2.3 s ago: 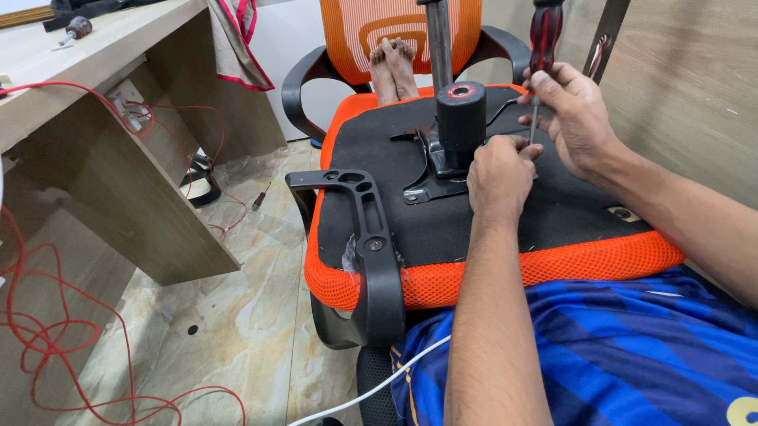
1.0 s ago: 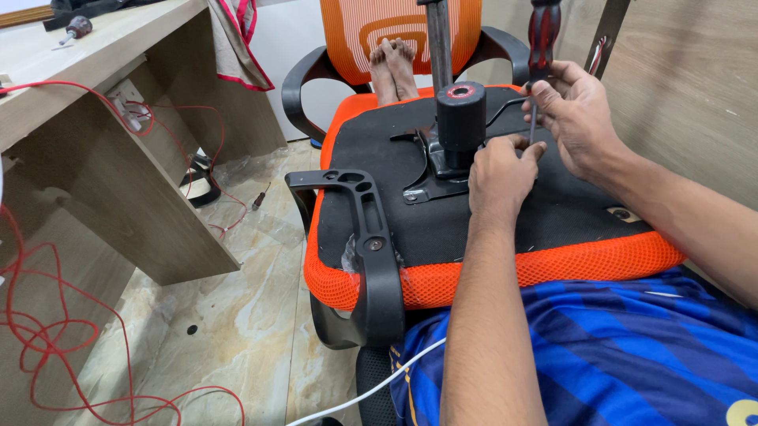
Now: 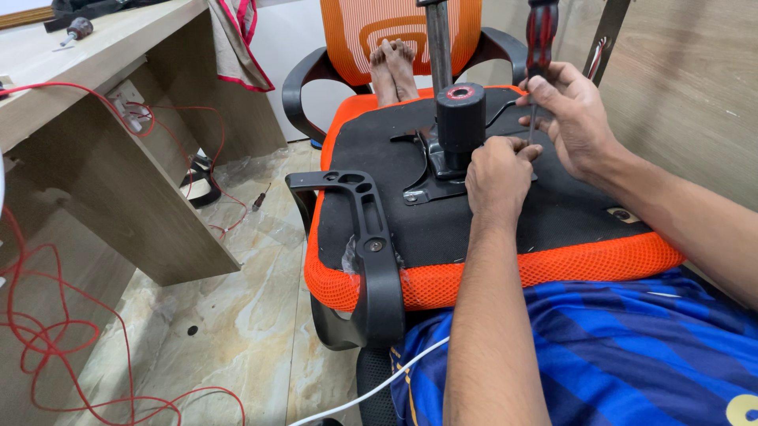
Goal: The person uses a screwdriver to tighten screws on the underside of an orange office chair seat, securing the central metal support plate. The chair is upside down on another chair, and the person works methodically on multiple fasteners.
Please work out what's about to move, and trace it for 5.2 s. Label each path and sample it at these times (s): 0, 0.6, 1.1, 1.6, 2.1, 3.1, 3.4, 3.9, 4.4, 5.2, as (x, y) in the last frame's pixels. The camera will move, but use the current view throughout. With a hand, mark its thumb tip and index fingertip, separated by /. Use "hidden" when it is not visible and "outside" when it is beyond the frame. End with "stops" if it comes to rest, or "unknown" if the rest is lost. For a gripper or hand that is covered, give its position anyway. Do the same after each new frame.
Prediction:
red and black screwdriver: (539, 64) (577, 51) (565, 60) (574, 55) (552, 77) (530, 92) (525, 101) (549, 82) (541, 86) (541, 86)
small dark screw: hidden hidden hidden hidden hidden (501, 113) (503, 115) hidden hidden (518, 109)
left hand: (541, 148)/(533, 152) (534, 171)/(533, 164) (564, 176)/(549, 168) (567, 172)/(561, 178) (501, 146)/(513, 137) (496, 117)/(495, 94) (502, 119)/(499, 101) (530, 146)/(515, 121) (531, 125)/(511, 131) (515, 114)/(514, 112)
right hand: (535, 82)/(531, 70) (572, 65)/(562, 61) (562, 70)/(551, 74) (570, 67)/(560, 66) (552, 84)/(539, 92) (510, 125)/(508, 115) (510, 127)/(503, 121) (525, 103)/(523, 97) (518, 108)/(516, 102) (524, 108)/(519, 105)

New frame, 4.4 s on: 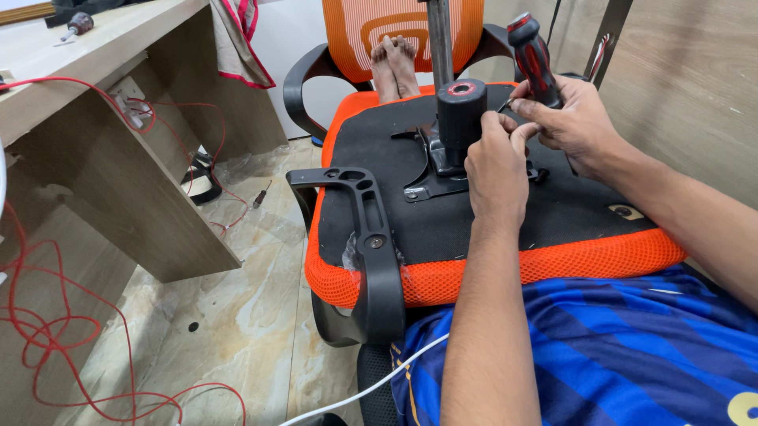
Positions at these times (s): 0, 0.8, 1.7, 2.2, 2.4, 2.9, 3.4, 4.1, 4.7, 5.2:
small dark screw: hidden (519, 106) (512, 105) (509, 109) (508, 107) (512, 108) (508, 106) (510, 114) (504, 109) (506, 107)
left hand: (532, 122)/(512, 128) (516, 111)/(515, 109) (514, 115)/(510, 122) (512, 118)/(506, 97) (508, 118)/(503, 95) (512, 115)/(507, 98) (509, 111)/(505, 101) (506, 123)/(506, 116) (495, 114)/(497, 101) (501, 115)/(498, 104)

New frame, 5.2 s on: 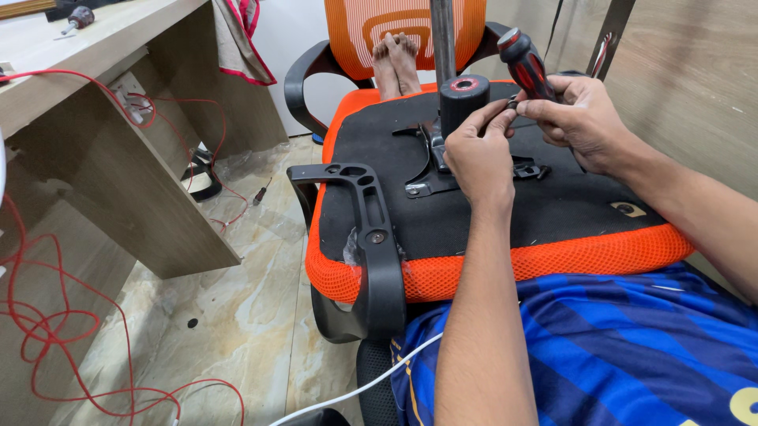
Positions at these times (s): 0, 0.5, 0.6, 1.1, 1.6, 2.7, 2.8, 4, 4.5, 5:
red and black screwdriver: (537, 85) (531, 90) (530, 89) (531, 85) (533, 85) (540, 130) (540, 132) (592, 58) (572, 51) (559, 53)
left hand: (508, 111)/(505, 99) (502, 110)/(501, 95) (502, 110)/(502, 96) (503, 107)/(504, 93) (504, 109)/(506, 98) (518, 144)/(516, 147) (518, 149)/(509, 149) (532, 157)/(524, 157) (534, 163)/(528, 161) (541, 159)/(531, 159)
right hand: (526, 111)/(521, 101) (519, 113)/(513, 99) (518, 112)/(515, 100) (520, 110)/(517, 95) (521, 113)/(520, 97) (534, 153)/(530, 137) (534, 156)/(530, 141) (581, 57)/(572, 64) (571, 47)/(560, 42) (549, 62)/(551, 42)

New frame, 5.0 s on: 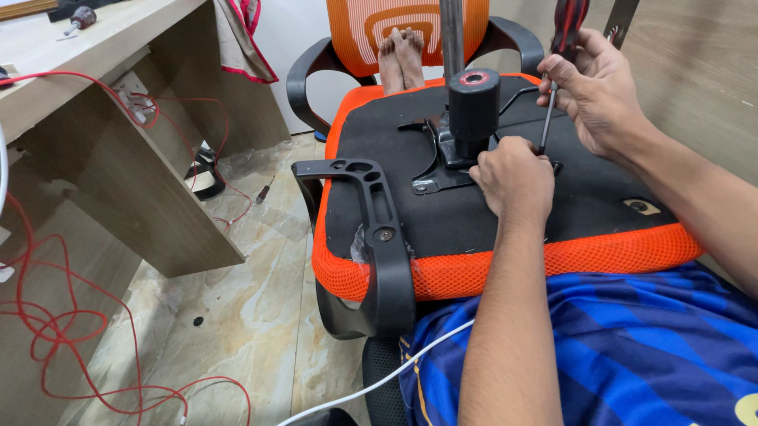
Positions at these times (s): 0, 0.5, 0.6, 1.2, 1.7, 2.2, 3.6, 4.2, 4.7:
red and black screwdriver: (563, 50) (564, 52) (561, 49) (564, 45) (571, 39) (589, 34) (565, 47) (558, 55) (546, 60)
left hand: (544, 157)/(534, 156) (549, 147)/(547, 148) (550, 148)/(546, 146) (551, 131)/(549, 122) (555, 125)/(547, 119) (554, 130)/(556, 119) (550, 128)/(550, 115) (543, 138)/(551, 122) (547, 137)/(547, 124)
right hand: (552, 59)/(554, 39) (572, 49)/(558, 46) (561, 56)/(557, 39) (569, 33)/(542, 38) (568, 40)/(555, 44) (557, 23)/(590, 58) (541, 67)/(543, 46) (540, 76)/(533, 57) (528, 94)/(523, 78)

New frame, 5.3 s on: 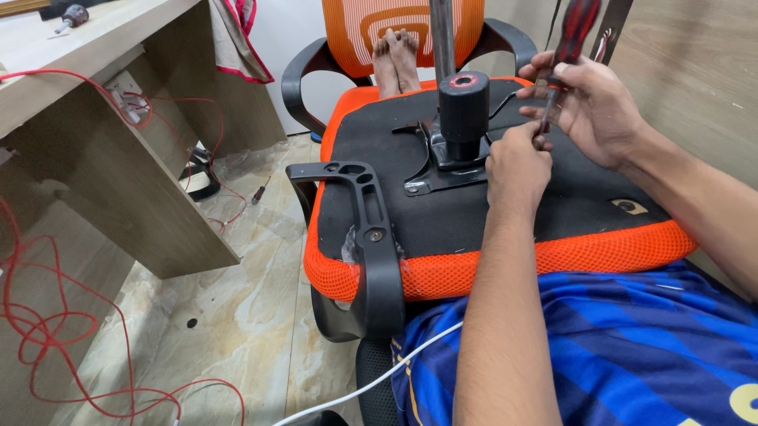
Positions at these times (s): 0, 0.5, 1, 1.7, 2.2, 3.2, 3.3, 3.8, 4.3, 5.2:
red and black screwdriver: (565, 59) (561, 63) (546, 64) (538, 67) (541, 67) (544, 66) (547, 62) (549, 62) (539, 63) (563, 63)
left hand: (542, 151)/(547, 128) (545, 142)/(546, 128) (539, 139)/(541, 132) (537, 139)/(536, 126) (538, 140)/(542, 130) (540, 137)/(542, 127) (541, 131)/(540, 116) (538, 135)/(535, 124) (538, 134)/(545, 130) (545, 129)/(545, 121)
right hand: (555, 72)/(542, 62) (535, 86)/(527, 69) (547, 87)/(530, 71) (540, 91)/(534, 73) (547, 91)/(531, 81) (552, 86)/(537, 75) (545, 88)/(544, 71) (550, 87)/(534, 78) (544, 90)/(530, 86) (554, 80)/(536, 72)

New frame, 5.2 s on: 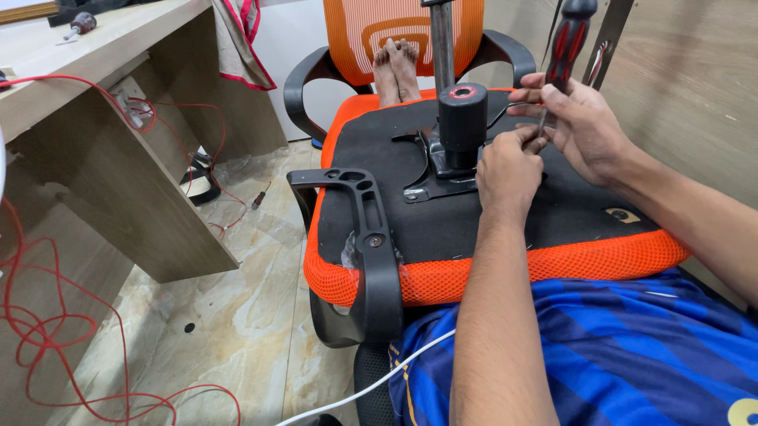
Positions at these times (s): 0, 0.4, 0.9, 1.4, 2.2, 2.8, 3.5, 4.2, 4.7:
red and black screwdriver: (558, 76) (554, 76) (570, 74) (549, 73) (538, 76) (541, 77) (544, 76) (553, 74) (552, 74)
right hand: (549, 92)/(532, 84) (534, 101)/(539, 88) (541, 96)/(556, 78) (536, 98)/(541, 85) (532, 103)/(532, 89) (533, 99)/(527, 95) (537, 94)/(527, 94) (548, 84)/(534, 91) (546, 87)/(535, 89)

